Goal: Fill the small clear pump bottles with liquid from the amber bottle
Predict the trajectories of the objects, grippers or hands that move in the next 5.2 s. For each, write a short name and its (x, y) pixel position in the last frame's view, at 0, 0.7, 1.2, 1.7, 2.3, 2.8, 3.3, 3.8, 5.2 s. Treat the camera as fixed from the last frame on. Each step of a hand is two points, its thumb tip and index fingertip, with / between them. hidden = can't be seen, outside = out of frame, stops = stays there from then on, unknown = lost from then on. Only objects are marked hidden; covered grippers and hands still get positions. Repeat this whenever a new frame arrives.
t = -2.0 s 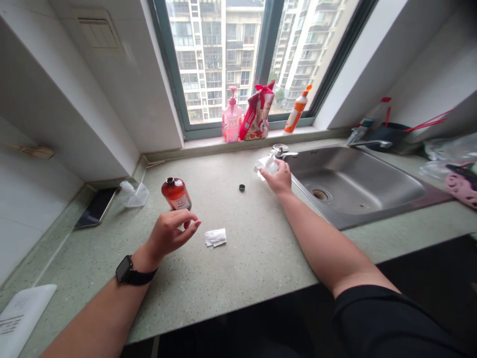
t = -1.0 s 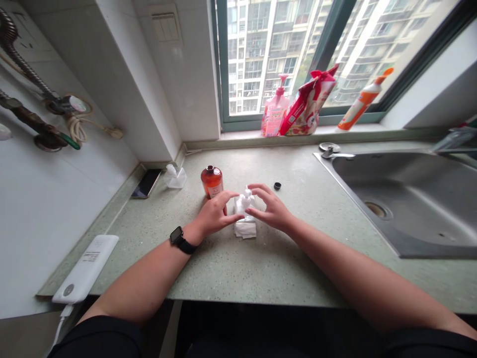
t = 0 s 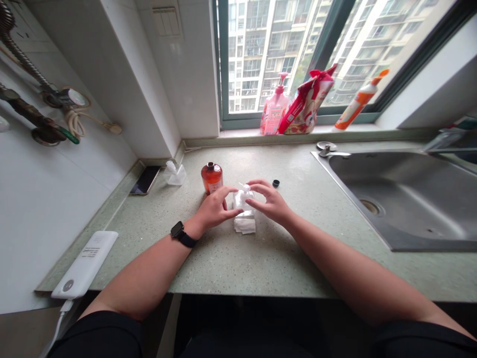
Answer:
white pump head with tube: (244, 189) (247, 187) (246, 187) (246, 189) (254, 184) (264, 180) (268, 178) (271, 184) (295, 183)
right hand: (244, 200)/(244, 194) (238, 201)/(239, 192) (238, 201)/(240, 193) (238, 200)/(240, 192) (251, 191)/(247, 184) (260, 185)/(258, 178) (263, 182)/(261, 176) (267, 190)/(267, 184) (296, 191)/(297, 184)

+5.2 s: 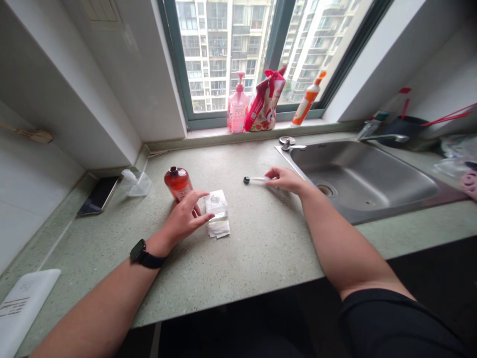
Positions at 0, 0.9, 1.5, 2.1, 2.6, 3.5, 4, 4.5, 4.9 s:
small clear square bottle: (216, 206) (216, 206) (218, 206) (222, 192) (218, 159) (222, 166) (219, 171) stops
amber bottle: (179, 185) (179, 185) (179, 185) (182, 189) (190, 193) (186, 189) (189, 191) stops
left hand: (213, 214)/(210, 197) (213, 214)/(210, 196) (184, 191)/(160, 172) (193, 196)/(179, 179) (199, 201)/(188, 182) (196, 200)/(183, 182) (201, 203)/(186, 184) stops
right hand: (265, 186)/(266, 179) (252, 171)/(249, 170) (223, 217)/(220, 197) (223, 205)/(225, 187) (218, 173)/(225, 151) (224, 178)/(225, 151) (222, 181)/(219, 157) stops

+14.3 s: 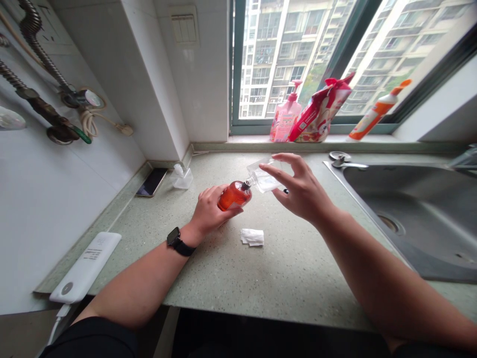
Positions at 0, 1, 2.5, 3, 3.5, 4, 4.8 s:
right hand: (278, 184)/(258, 165) (278, 184)/(258, 165) (265, 193)/(260, 163) (266, 192)/(260, 163) (265, 191)/(266, 154) (265, 191)/(273, 148) (265, 191)/(269, 150)

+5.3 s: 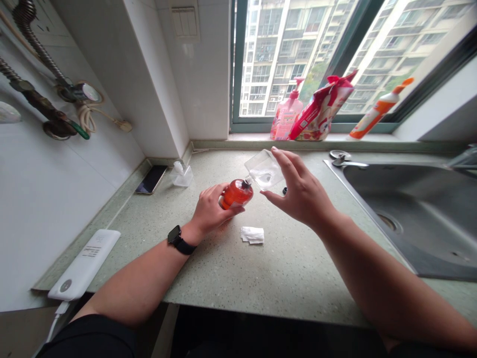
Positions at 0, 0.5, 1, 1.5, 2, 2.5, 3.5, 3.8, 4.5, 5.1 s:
small clear square bottle: (263, 170) (263, 169) (261, 168) (260, 167) (259, 168) (257, 167) (251, 168) (249, 168) (243, 169) (242, 169)
right hand: (266, 188)/(273, 145) (267, 187)/(270, 144) (265, 187)/(268, 144) (265, 186)/(265, 144) (264, 185)/(265, 144) (264, 185)/(261, 144) (260, 186)/(252, 145) (260, 185)/(251, 146) (259, 186)/(238, 148) (258, 185)/(235, 150)

